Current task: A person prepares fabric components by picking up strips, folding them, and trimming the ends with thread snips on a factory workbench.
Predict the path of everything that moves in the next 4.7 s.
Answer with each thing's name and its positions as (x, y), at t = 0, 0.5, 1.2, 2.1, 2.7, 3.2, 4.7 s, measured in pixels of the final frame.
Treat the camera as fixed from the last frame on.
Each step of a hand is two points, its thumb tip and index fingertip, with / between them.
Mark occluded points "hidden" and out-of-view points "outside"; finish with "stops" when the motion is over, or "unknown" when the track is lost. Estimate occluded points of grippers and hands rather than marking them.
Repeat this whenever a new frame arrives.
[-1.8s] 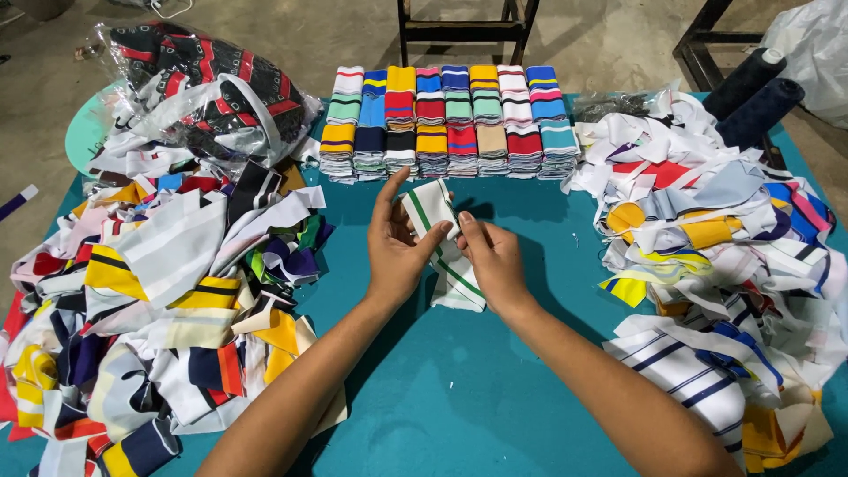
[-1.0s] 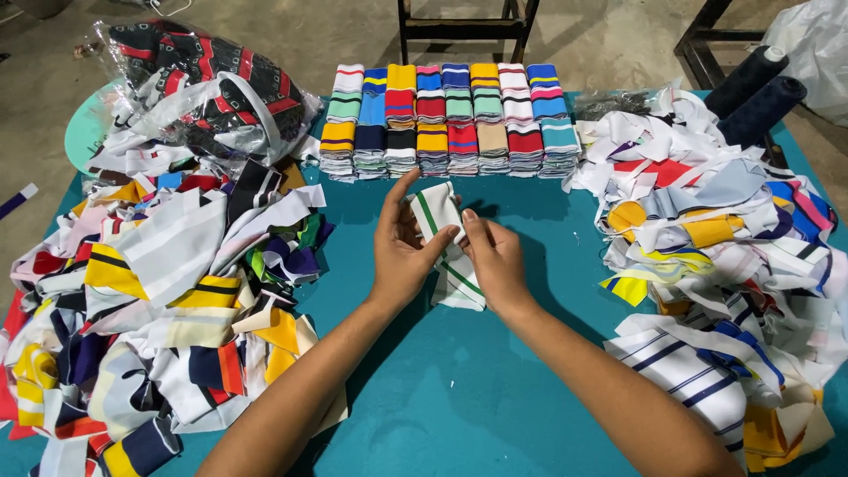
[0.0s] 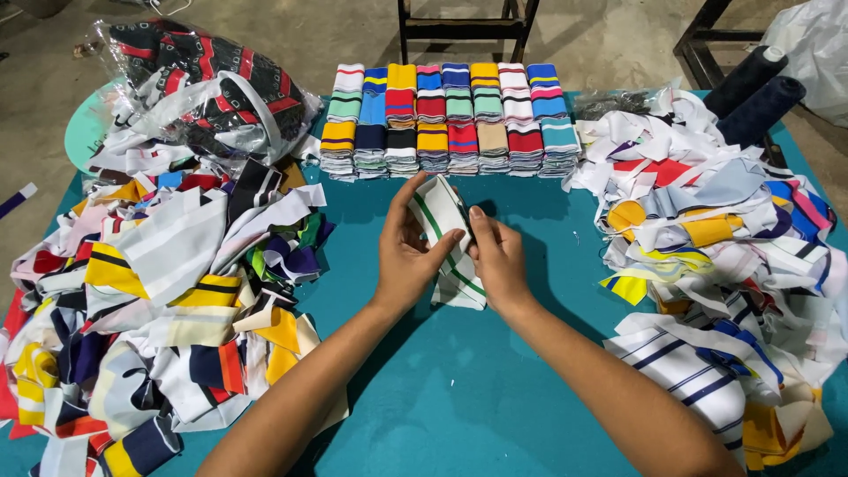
left hand: (452, 232)/(413, 172) (459, 234)/(427, 175) (465, 240)/(436, 175) (463, 239)/(433, 174) (458, 236)/(427, 171) (469, 251)/(447, 182) (475, 259)/(460, 188)

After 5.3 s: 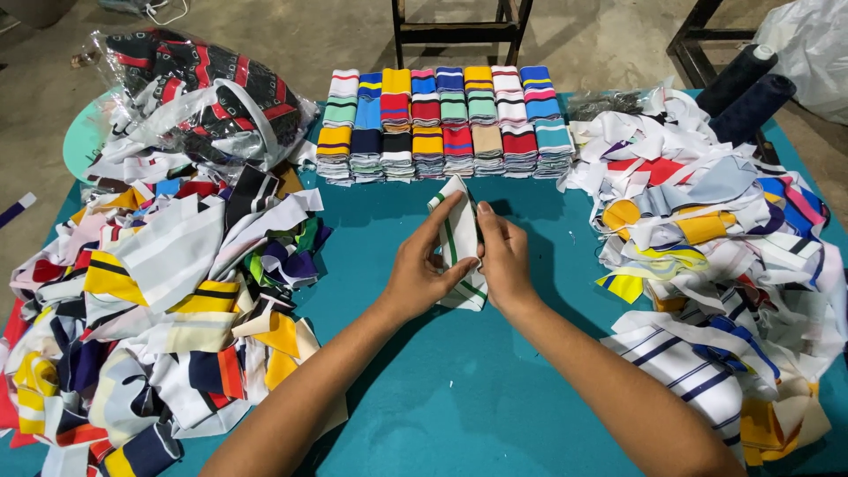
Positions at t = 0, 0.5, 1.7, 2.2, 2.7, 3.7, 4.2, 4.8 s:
white fabric strip with green stripe: (458, 242) (458, 242) (464, 244) (457, 242) (444, 247) (469, 246) (448, 232) (433, 238)
red-handled thread snips: (476, 209) (475, 209) (477, 206) (504, 194) (488, 242) (507, 181) (485, 204) (459, 216)
left hand: (471, 260)/(454, 192) (471, 259)/(454, 191) (473, 264)/(465, 196) (467, 256)/(450, 187) (438, 228)/(403, 173) (448, 224)/(463, 231) (441, 219)/(437, 215) (424, 202)/(405, 183)
right hand: (480, 205)/(476, 244) (481, 205)/(477, 244) (483, 199)/(482, 240) (512, 194)/(495, 213) (479, 262)/(499, 275) (482, 197)/(483, 198) (464, 211)/(464, 218) (467, 198)/(478, 245)

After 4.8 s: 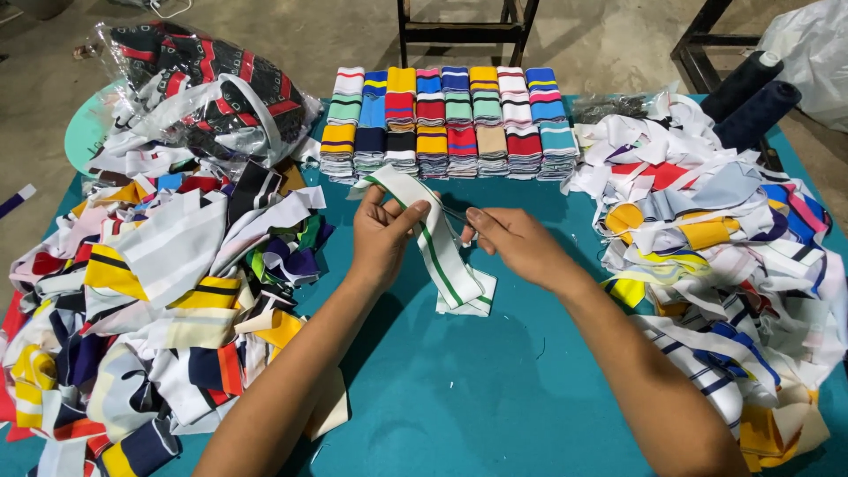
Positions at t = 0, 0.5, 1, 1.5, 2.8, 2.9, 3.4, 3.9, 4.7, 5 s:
left hand: (427, 202)/(409, 183) (432, 210)/(409, 188) (440, 215)/(412, 195) (433, 212)/(402, 196) (440, 214)/(404, 193) (444, 218)/(408, 192) stops
right hand: (470, 199)/(481, 246) (463, 211)/(455, 242) (459, 219)/(451, 247) (458, 219)/(449, 247) (463, 215)/(452, 247) (465, 213)/(453, 246) (466, 215)/(458, 246) (462, 216)/(454, 246) (463, 218)/(455, 251) (480, 210)/(463, 241)

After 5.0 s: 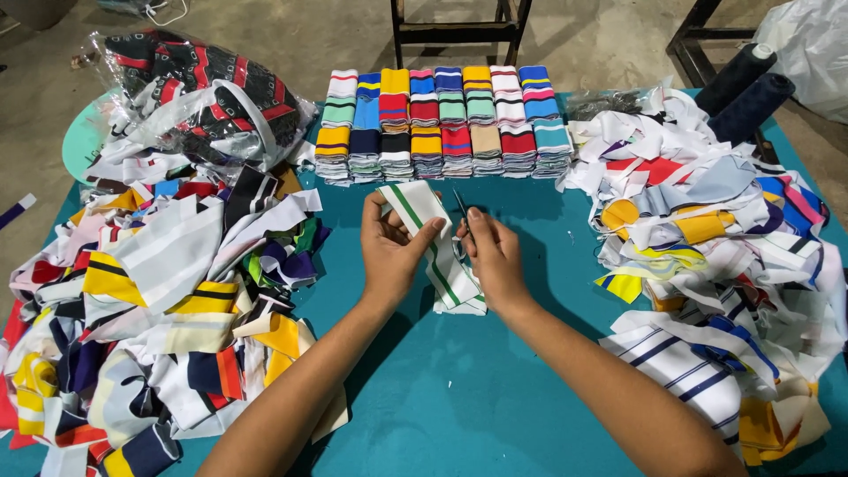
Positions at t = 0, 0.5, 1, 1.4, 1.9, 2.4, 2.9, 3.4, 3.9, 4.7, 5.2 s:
white fabric strip with green stripe: (441, 248) (391, 260) (419, 261) (422, 261) (415, 250) (405, 253) (449, 224) (469, 227) (457, 298) (445, 278) (416, 261)
red-handled thread snips: (464, 212) (464, 236) (568, 170) (714, 122) (515, 207) (539, 225) stops
thin white fabric offcut: hidden (459, 237) (534, 187) hidden hidden hidden hidden hidden hidden hidden hidden
left hand: (442, 222)/(405, 197) (363, 185)/(338, 170) (400, 226)/(395, 215) (400, 228)/(392, 221) (419, 202)/(427, 200) (370, 213)/(367, 192) (432, 226)/(451, 185) (414, 304)/(416, 309) (380, 310)/(384, 280) (465, 222)/(461, 161) (438, 197)/(443, 181)
right hand: (474, 210)/(459, 241) (448, 257)/(474, 226) (561, 180)/(557, 174) (683, 116)/(717, 120) (489, 218)/(501, 208) (433, 277)/(430, 297) (475, 221)/(446, 217) (562, 133)/(554, 102) (518, 207)/(517, 190) (452, 193)/(446, 194) (455, 203)/(447, 174)

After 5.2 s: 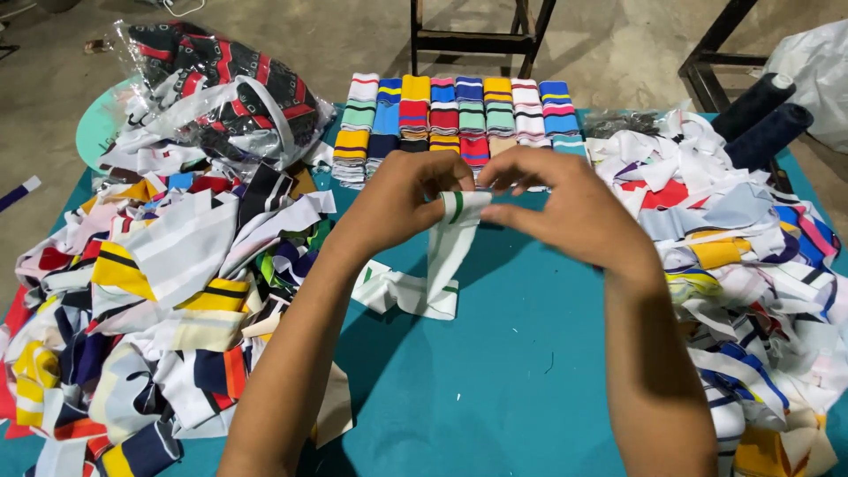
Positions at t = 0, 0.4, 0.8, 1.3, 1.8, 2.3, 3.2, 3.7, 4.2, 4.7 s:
white fabric strip with green stripe: (440, 269) (454, 276) (459, 272) (469, 267) (463, 260) (472, 255) (459, 248) (456, 243) (456, 234) (445, 239)
left hand: (465, 206)/(472, 190) (475, 239)/(478, 200) (476, 198)/(480, 196) (475, 190)/(476, 189) (469, 177)/(472, 184) (469, 196)/(468, 193) (443, 178)/(468, 176) (459, 178)/(470, 161) (466, 181)/(470, 180) (448, 180)/(471, 168)
right hand: (484, 213)/(478, 183) (499, 206)/(496, 196) (492, 192)/(483, 181) (491, 184)/(481, 186) (481, 167)/(466, 177) (477, 173)/(463, 174) (500, 173)/(483, 171) (479, 182)/(466, 163) (479, 167)/(473, 159) (490, 173)/(485, 167)

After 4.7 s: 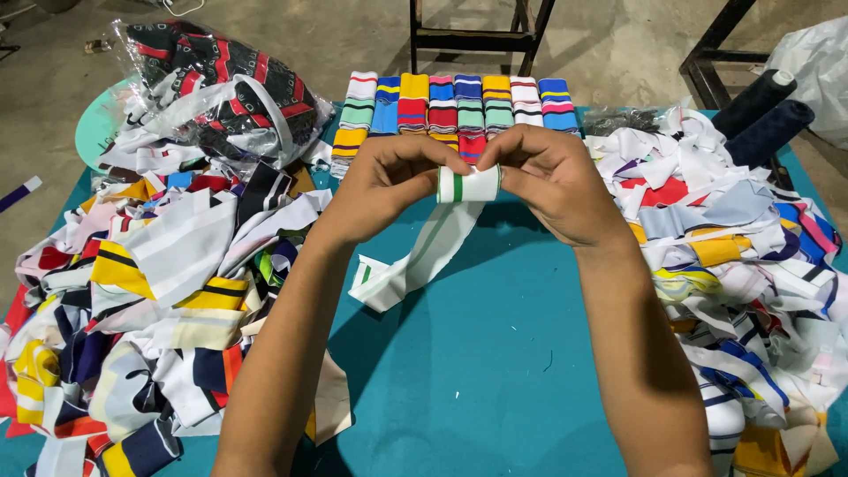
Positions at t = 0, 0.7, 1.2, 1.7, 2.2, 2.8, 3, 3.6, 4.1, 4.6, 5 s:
white fabric strip with green stripe: (444, 236) (438, 236) (513, 203) (502, 257) (492, 252) (466, 243) (472, 241) (463, 239) (463, 242) (465, 240) (483, 219)
left hand: (447, 177)/(469, 165) (479, 178)/(477, 125) (468, 278)/(478, 276) (487, 192)/(490, 178) (482, 188)/(478, 183) (468, 166)/(468, 159) (465, 178)/(467, 160) (439, 167)/(460, 158) (468, 172)/(475, 146) (471, 160)/(463, 161) (486, 254)/(493, 248)
right hand: (488, 170)/(483, 163) (485, 168)/(474, 158) (583, 112)/(585, 102) (500, 182)/(483, 175) (477, 171)/(466, 164) (464, 168)/(453, 154) (468, 164)/(457, 150) (490, 168)/(479, 162) (473, 175)/(460, 161) (472, 172)/(460, 163) (513, 144)/(507, 132)

